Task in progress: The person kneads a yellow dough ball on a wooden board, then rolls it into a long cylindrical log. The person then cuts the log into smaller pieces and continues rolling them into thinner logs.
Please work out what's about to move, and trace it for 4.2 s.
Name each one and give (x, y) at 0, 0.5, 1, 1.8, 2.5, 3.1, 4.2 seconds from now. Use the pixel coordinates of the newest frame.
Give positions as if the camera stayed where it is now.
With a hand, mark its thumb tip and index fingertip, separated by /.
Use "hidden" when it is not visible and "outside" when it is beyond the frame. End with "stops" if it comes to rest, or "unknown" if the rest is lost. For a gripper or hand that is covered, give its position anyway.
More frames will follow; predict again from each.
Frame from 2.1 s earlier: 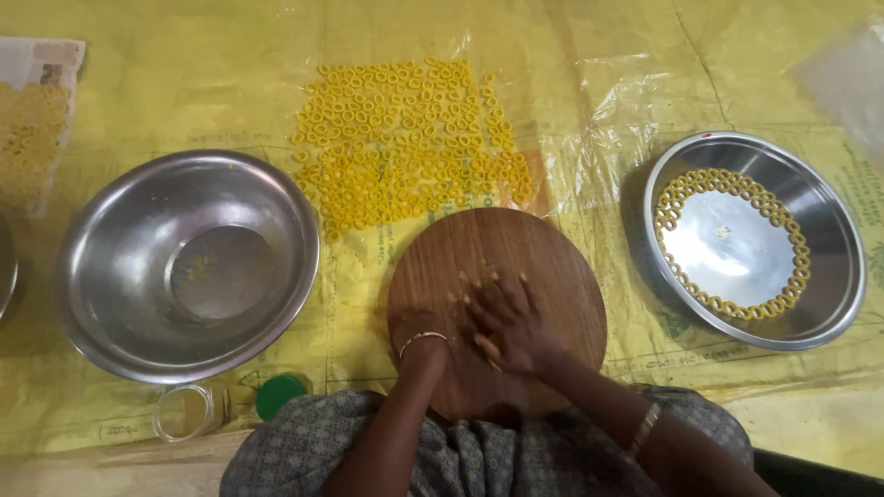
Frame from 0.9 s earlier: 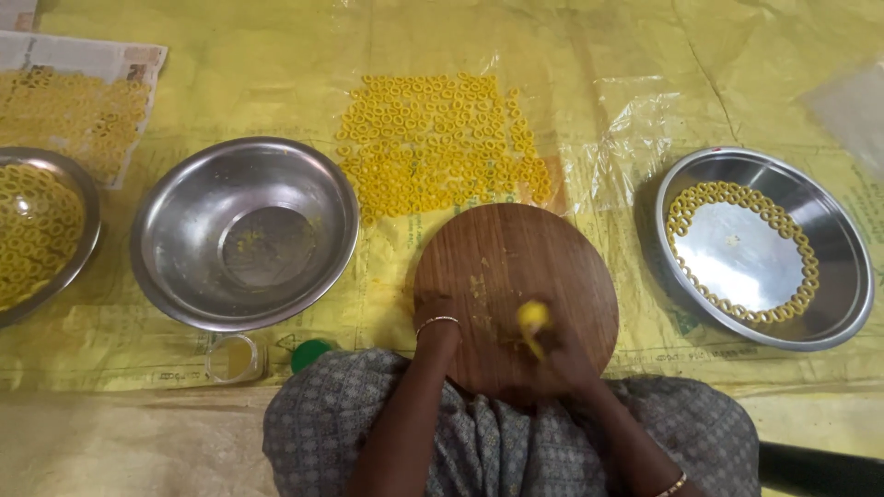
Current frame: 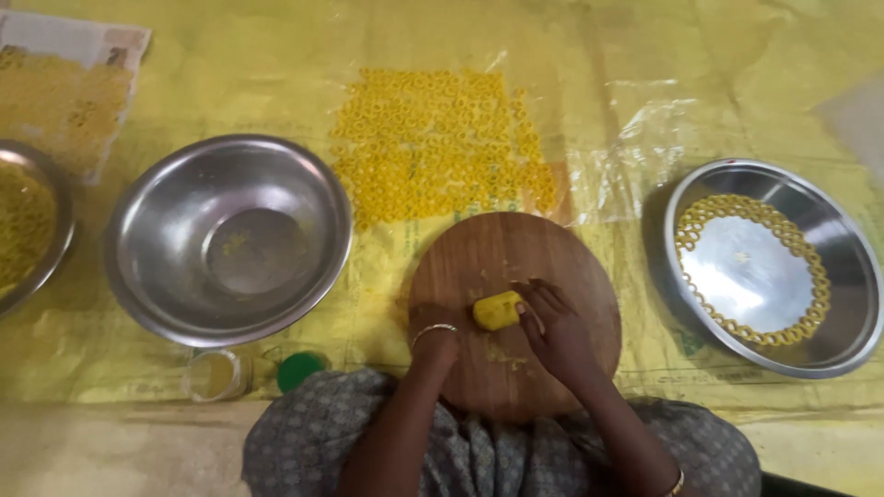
yellow dough: (499, 309) (471, 250) (504, 309) (531, 347) (494, 299) (499, 283) (494, 316)
left hand: (454, 330)/(436, 317) (447, 327)/(434, 321) (446, 339)/(437, 322) (533, 382)/(531, 319) (505, 337)/(495, 282) (520, 327)/(493, 248) (531, 378)/(515, 310)
right hand: (520, 310)/(514, 285) (439, 218)/(436, 180) (487, 334)/(486, 292) (618, 343)/(594, 356) (585, 374)/(501, 364) (565, 317)/(576, 289) (547, 323)/(566, 294)

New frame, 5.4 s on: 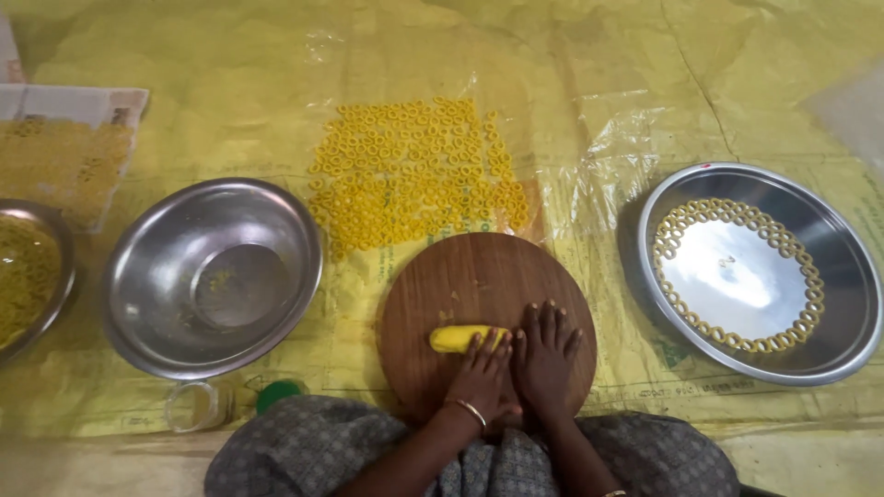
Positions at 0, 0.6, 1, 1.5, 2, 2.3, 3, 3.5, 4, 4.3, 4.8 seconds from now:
yellow dough: (470, 338) (477, 273) (470, 302) (472, 309) (472, 309) (467, 310) (480, 285) (481, 303) (482, 312) (497, 267) (490, 297)
left hand: (517, 410)/(507, 346) (522, 263)/(512, 219) (527, 290)/(496, 248) (512, 233)/(503, 215) (542, 191)/(559, 158) (503, 311)/(478, 275) (516, 271)/(499, 233) (521, 317)/(505, 271) (527, 334)/(517, 290) (552, 258)/(546, 221) (538, 314)/(533, 274)
right hand: (520, 336)/(534, 305) (516, 327)/(534, 299) (528, 315)/(550, 289) (502, 376)/(455, 351) (481, 385)/(438, 376) (602, 330)/(566, 320) (587, 313)/(555, 304) (584, 312)/(552, 305) (599, 309)/(565, 299) stops

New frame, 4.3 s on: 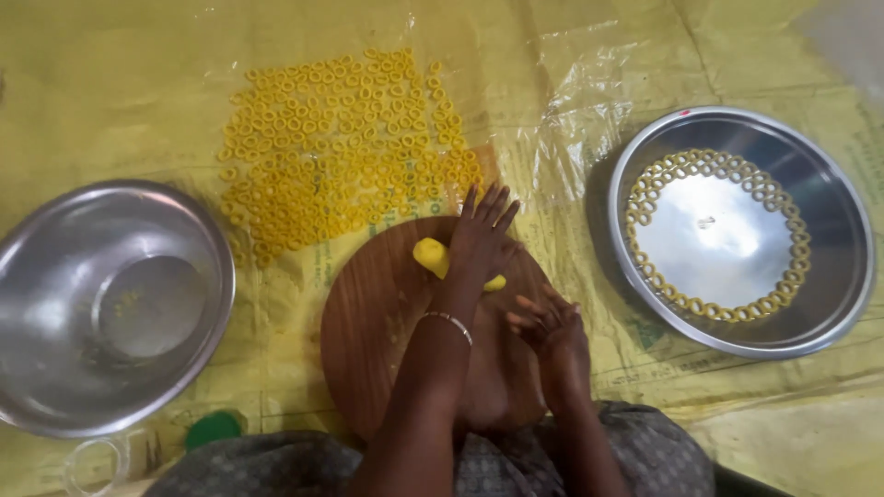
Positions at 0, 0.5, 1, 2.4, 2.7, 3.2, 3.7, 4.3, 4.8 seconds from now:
yellow dough: (456, 266) (447, 305) (455, 330) (458, 332) (462, 289) (453, 340) (443, 342) (456, 294) (446, 324)
left hand: (520, 245)/(512, 202) (505, 316)/(498, 268) (473, 327)/(450, 282) (468, 315)/(445, 265) (482, 227)/(462, 187) (457, 336)/(438, 291) (428, 367)/(429, 311) (380, 343)/(351, 304) (384, 341)/(351, 292)
right hand: (577, 306)/(542, 291) (576, 309)/(541, 294) (576, 309)/(539, 296) (560, 304)/(523, 294) (568, 306)/(539, 291) (529, 304)/(528, 296) (448, 365)/(458, 321) (442, 259)/(454, 223) (431, 321)/(442, 277)

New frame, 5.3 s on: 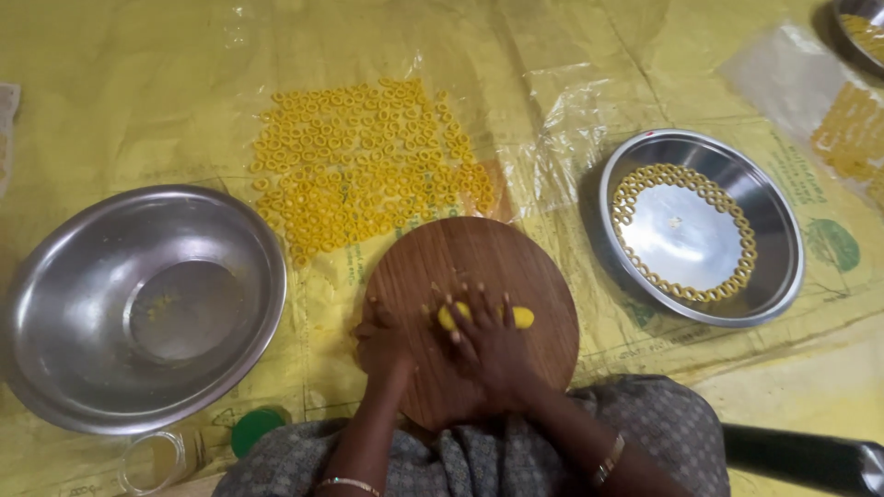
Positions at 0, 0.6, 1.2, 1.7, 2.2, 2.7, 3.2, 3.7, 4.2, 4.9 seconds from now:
yellow dough: (485, 316) (476, 258) (486, 339) (459, 256) (472, 343) (458, 255) (460, 312) (460, 305) (447, 261) (456, 311)
left hand: (408, 349)/(370, 298) (403, 358)/(370, 304) (393, 312)/(361, 320) (395, 346)/(363, 300) (403, 348)/(366, 298) (397, 346)/(367, 305) (401, 337)/(364, 291) (398, 318)/(364, 308) (379, 321)/(362, 300) (402, 327)/(364, 296)
right hand: (455, 337)/(449, 300) (452, 220)/(458, 193) (462, 377)/(448, 339) (404, 220)/(405, 183) (431, 399)/(426, 349) (408, 220)/(402, 180) (402, 340)/(405, 290) (408, 315)/(409, 274) (398, 221)/(401, 191) (437, 333)/(434, 294)

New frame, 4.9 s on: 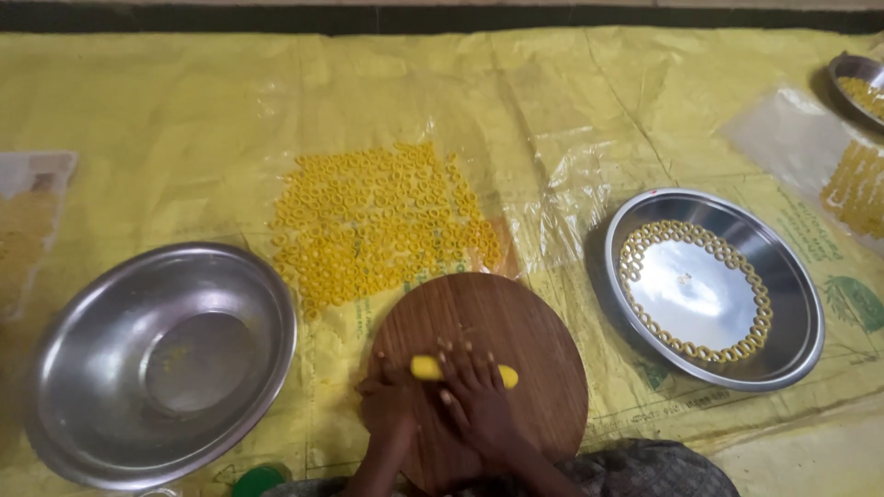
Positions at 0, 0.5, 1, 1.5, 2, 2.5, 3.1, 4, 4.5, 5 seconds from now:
yellow dough: (464, 371) (457, 301) (455, 366) (473, 356) (486, 308) (490, 325) (508, 358) (497, 367) (470, 309) (458, 336)
left hand: (410, 387)/(373, 354) (402, 415)/(372, 352) (406, 408)/(372, 344) (407, 415)/(371, 346) (403, 408)/(372, 347) (395, 375)/(377, 346) (397, 373)/(372, 353) (390, 368)/(368, 359) (381, 370)/(349, 370) (377, 371)/(344, 379)
right hand: (444, 395)/(442, 354) (447, 255)/(458, 232) (450, 404)/(442, 360) (515, 365)/(495, 334) (488, 281)/(486, 256) (499, 317)/(500, 288) (491, 380)/(486, 347) (490, 396)/(478, 361) (429, 283)/(427, 251) (425, 339)/(422, 297)

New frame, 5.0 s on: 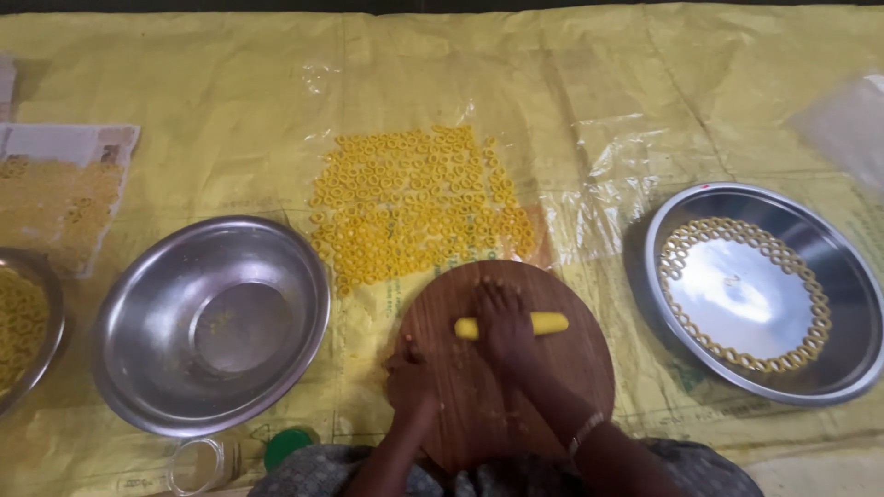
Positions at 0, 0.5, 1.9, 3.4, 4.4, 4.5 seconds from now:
yellow dough: (511, 326) (521, 379) (515, 353) (506, 363) (499, 322) (501, 332)
left hand: (429, 353)/(397, 357) (432, 387)/(404, 339) (447, 384)/(432, 336) (513, 397)/(486, 350) (548, 298)/(528, 258) (549, 328)/(533, 280)
right hand: (477, 326)/(476, 284) (496, 421)/(484, 386) (493, 366)/(484, 347) (584, 341)/(582, 331) (585, 323)/(602, 309) (588, 324)/(603, 310)

